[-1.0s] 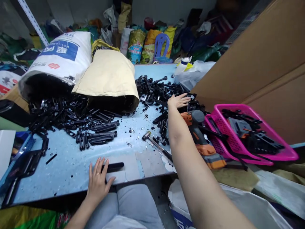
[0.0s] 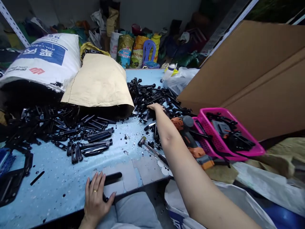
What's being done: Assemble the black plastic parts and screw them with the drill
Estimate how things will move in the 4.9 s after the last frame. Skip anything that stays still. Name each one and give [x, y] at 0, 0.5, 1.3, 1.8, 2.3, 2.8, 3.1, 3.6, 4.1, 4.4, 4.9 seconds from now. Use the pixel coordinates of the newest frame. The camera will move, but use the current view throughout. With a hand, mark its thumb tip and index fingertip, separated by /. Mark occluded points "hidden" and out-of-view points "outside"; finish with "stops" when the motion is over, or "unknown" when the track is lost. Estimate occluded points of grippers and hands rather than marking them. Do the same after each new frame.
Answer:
black plastic channel piece: [111, 179] [108, 182] [104, 188] [104, 180] [102, 182] [112, 178] [112, 178] [112, 178] [111, 180] [109, 177] [110, 176]
long black plastic arm: hidden [137, 126] [133, 201] [132, 188] [129, 185] [135, 179] [135, 179] [135, 179] [131, 182] [130, 183] [130, 185]
left hand: [112, 189]/[105, 174] [103, 191]/[100, 179] [123, 205]/[124, 187] [124, 200]/[120, 172] [121, 193]/[117, 178] [124, 153]/[124, 145] [117, 144]/[119, 142] [86, 187]/[91, 183] [85, 193]/[95, 188] [86, 189]/[92, 183] [95, 186]/[98, 179]
right hand: [148, 107]/[156, 106] [129, 130]/[134, 126] [133, 211]/[129, 196] [134, 194]/[136, 184] [131, 188]/[134, 182] [130, 162]/[131, 158] [131, 126]/[129, 124] [119, 131]/[118, 129] [123, 177]/[123, 176] [123, 181]/[120, 182] [124, 186]/[118, 181]

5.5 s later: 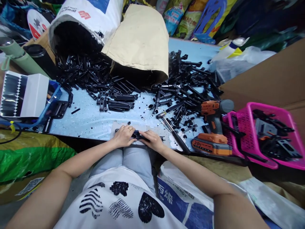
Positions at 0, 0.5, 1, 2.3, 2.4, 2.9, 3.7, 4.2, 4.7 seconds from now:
black plastic channel piece: [130, 132] [130, 133] [132, 132] [134, 132] [133, 132] [126, 143] [119, 119] [120, 115] [120, 115]
long black plastic arm: [145, 137] [144, 137] [144, 137] [144, 136] [143, 136] [139, 148] [126, 119] [121, 112] [121, 112]
black plastic channel piece: hidden hidden hidden hidden hidden hidden hidden [135, 83] [135, 132]
left hand: [136, 140]/[134, 132] [136, 140]/[136, 131] [130, 138]/[133, 132] [132, 140]/[134, 128] [132, 138]/[133, 127] [123, 140]/[121, 140] [128, 123]/[131, 113] [98, 101]/[95, 102] [92, 102]/[90, 101]
right hand: [141, 139]/[138, 132] [135, 125]/[133, 121] [147, 128]/[148, 120] [144, 139]/[149, 133] [143, 139]/[150, 134] [142, 155]/[151, 149] [140, 95]/[139, 94] [134, 85]/[136, 85] [137, 135]/[140, 129]

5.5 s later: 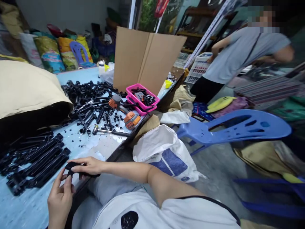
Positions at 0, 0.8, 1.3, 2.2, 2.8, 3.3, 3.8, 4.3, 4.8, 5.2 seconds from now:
black plastic channel piece: [76, 169] [68, 173] [62, 179] [66, 174] [76, 164] [81, 167] [68, 169] [65, 172] [73, 181] [71, 179]
short black plastic link: [70, 174] [60, 177] [53, 184] [55, 201] [68, 182] [69, 183] [62, 179] [57, 180] [56, 196] hidden
left hand: [69, 179]/[63, 169] [61, 182]/[54, 172] [51, 188]/[52, 177] [55, 190]/[64, 192] [60, 186]/[70, 189] [63, 190]/[66, 203] [62, 183]/[53, 171] [54, 188]/[48, 175] [58, 188]/[48, 180] [70, 181]/[70, 173]
right hand: [73, 170]/[66, 161] [64, 180]/[59, 165] [58, 190]/[52, 173] [72, 173]/[61, 162] [66, 167]/[66, 169] [74, 179]/[74, 167] unknown

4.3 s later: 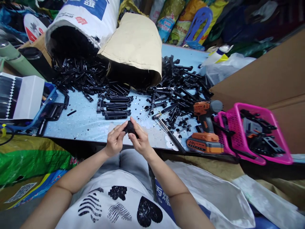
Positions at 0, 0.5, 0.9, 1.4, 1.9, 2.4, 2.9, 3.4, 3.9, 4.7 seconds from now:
black plastic channel piece: [130, 128] [122, 134] [120, 131] [117, 130] [116, 132] [114, 132] [117, 130] [124, 129] stops
short black plastic link: [126, 129] [112, 133] hidden hidden hidden hidden hidden [117, 138] stops
long black plastic arm: hidden hidden [153, 98] [136, 136] [134, 140] [132, 137] [133, 133] [141, 136] [143, 137] [139, 135]
left hand: [123, 133]/[128, 122] [117, 131]/[116, 121] [122, 132]/[124, 128] [125, 131]/[127, 126] [131, 144]/[128, 130] [129, 140]/[126, 130] [130, 135]/[128, 126] [105, 98]/[104, 95] [99, 103]/[101, 100] [115, 128]/[114, 125]
right hand: [130, 134]/[131, 116] [140, 109]/[139, 104] [152, 102]/[155, 97] [140, 136]/[142, 132] [135, 141]/[139, 138] [135, 138]/[137, 136] [136, 134]/[138, 132] [139, 134]/[141, 130] [139, 95]/[136, 95] [135, 126]/[137, 127]

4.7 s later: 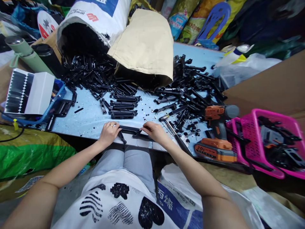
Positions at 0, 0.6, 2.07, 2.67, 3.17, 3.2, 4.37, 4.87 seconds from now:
black plastic channel piece: [129, 128] [132, 131] [125, 137] [123, 138] [141, 194] [141, 194] [118, 125] [118, 124]
long black plastic arm: [144, 136] [144, 136] [145, 137] [143, 140] [159, 202] [159, 200] [120, 121] [119, 119]
short black plastic link: hidden hidden hidden hidden hidden hidden [128, 147] [138, 146]
left hand: [121, 128]/[120, 125] [132, 138]/[135, 129] [125, 131]/[117, 134] [128, 135]/[119, 135] [124, 200]/[140, 175] [128, 194]/[140, 170] [118, 127]/[118, 123] [137, 156]/[145, 159]
right hand: [142, 128]/[143, 129] [141, 139]/[140, 129] [128, 145]/[132, 132] [142, 145]/[151, 139] [143, 171]/[125, 156] [142, 165]/[126, 150] [136, 136]/[134, 131] [139, 136]/[138, 129]

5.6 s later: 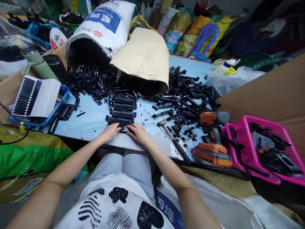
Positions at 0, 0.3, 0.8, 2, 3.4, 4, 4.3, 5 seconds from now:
black plastic channel piece: [129, 130] [135, 134] [136, 131] [137, 128] [128, 134] [122, 135] [121, 135] [130, 135]
short black plastic link: [121, 129] [124, 128] [130, 130] [133, 126] hidden hidden hidden [119, 142]
long black plastic arm: hidden hidden hidden hidden [147, 131] [140, 144] [138, 141] [143, 141]
left hand: [121, 128]/[121, 126] [126, 130]/[127, 126] [130, 134]/[133, 127] [131, 130]/[137, 122] [127, 137]/[130, 133] [135, 150]/[134, 135] [134, 146]/[132, 135] [138, 125]/[136, 119]
right hand: [128, 132]/[127, 126] [135, 127]/[132, 122] [134, 135]/[132, 124] [135, 135]/[139, 120] [151, 135]/[148, 129] [140, 147]/[143, 144] [141, 144]/[143, 141] [144, 143]/[145, 139]

